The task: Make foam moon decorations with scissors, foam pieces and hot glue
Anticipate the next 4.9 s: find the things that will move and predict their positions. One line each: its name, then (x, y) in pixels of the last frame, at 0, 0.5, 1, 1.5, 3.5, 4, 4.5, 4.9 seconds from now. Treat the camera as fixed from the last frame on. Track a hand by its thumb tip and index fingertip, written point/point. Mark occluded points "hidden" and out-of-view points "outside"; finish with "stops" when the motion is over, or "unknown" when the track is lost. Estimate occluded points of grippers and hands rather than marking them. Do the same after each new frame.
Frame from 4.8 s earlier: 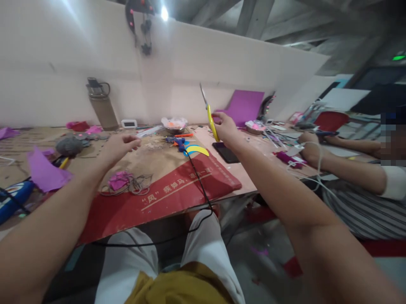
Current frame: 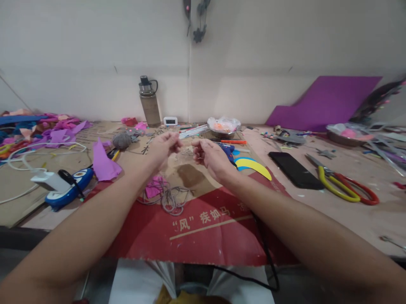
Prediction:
loose grey yarn strand: (171, 198) (171, 197) (171, 198) (171, 201) (204, 171) (205, 167) (191, 162) (179, 162)
left hand: (181, 133)/(178, 142) (160, 129)/(159, 133) (155, 131)/(156, 137) (163, 138)/(162, 143) (158, 128)/(155, 126) (183, 142)/(180, 147) (147, 125)/(146, 128) (121, 120)/(118, 123)
right hand: (198, 140)/(194, 146) (184, 169)/(181, 171) (201, 153)/(200, 158) (174, 176)/(174, 180) (197, 141)/(203, 145) (203, 135)/(205, 144) (246, 101)/(245, 116) (276, 88)/(273, 93)

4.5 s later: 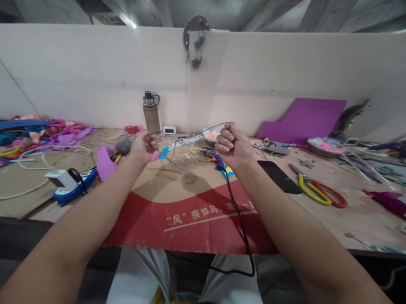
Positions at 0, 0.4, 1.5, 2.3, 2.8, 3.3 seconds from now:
loose grey yarn strand: (187, 164) (176, 164) (184, 184) (185, 177) stops
black smartphone: (280, 177) (280, 177) (280, 177) (280, 177) (271, 171) hidden
left hand: (150, 132)/(149, 134) (128, 127)/(125, 130) (185, 157)/(188, 157) (168, 142)/(164, 145) (171, 145)/(169, 147) (170, 145)/(169, 146)
right hand: (230, 117)/(230, 128) (252, 108)/(250, 111) (183, 162)/(184, 159) (236, 146)/(232, 148) (260, 171)/(275, 173) unknown

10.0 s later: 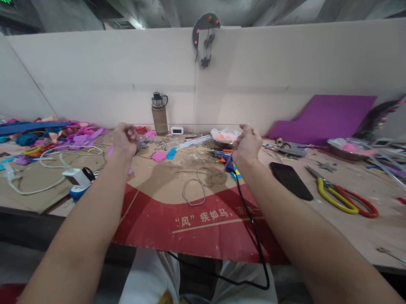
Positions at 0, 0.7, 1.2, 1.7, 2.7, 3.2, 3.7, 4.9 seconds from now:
yellow and blue foam crescent stack: (235, 173) (235, 173) (235, 173) (235, 173) (235, 173) (235, 173) (235, 173) (229, 149)
left hand: (133, 125)/(131, 127) (172, 144)/(172, 149) (155, 140)/(151, 142) (192, 146)/(192, 153) (162, 129)/(164, 126) (163, 132)/(165, 131) (173, 141)/(176, 141) (196, 150)/(199, 156)

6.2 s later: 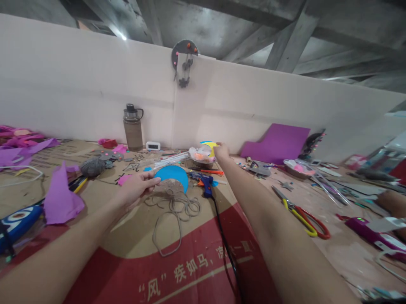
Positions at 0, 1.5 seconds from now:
yellow and blue foam crescent stack: (209, 145) (212, 163)
blue foam crescent: (173, 174) (164, 179)
left hand: (163, 180)/(158, 184) (180, 186)/(175, 188)
right hand: (214, 150)/(215, 144) (180, 180)/(180, 182)

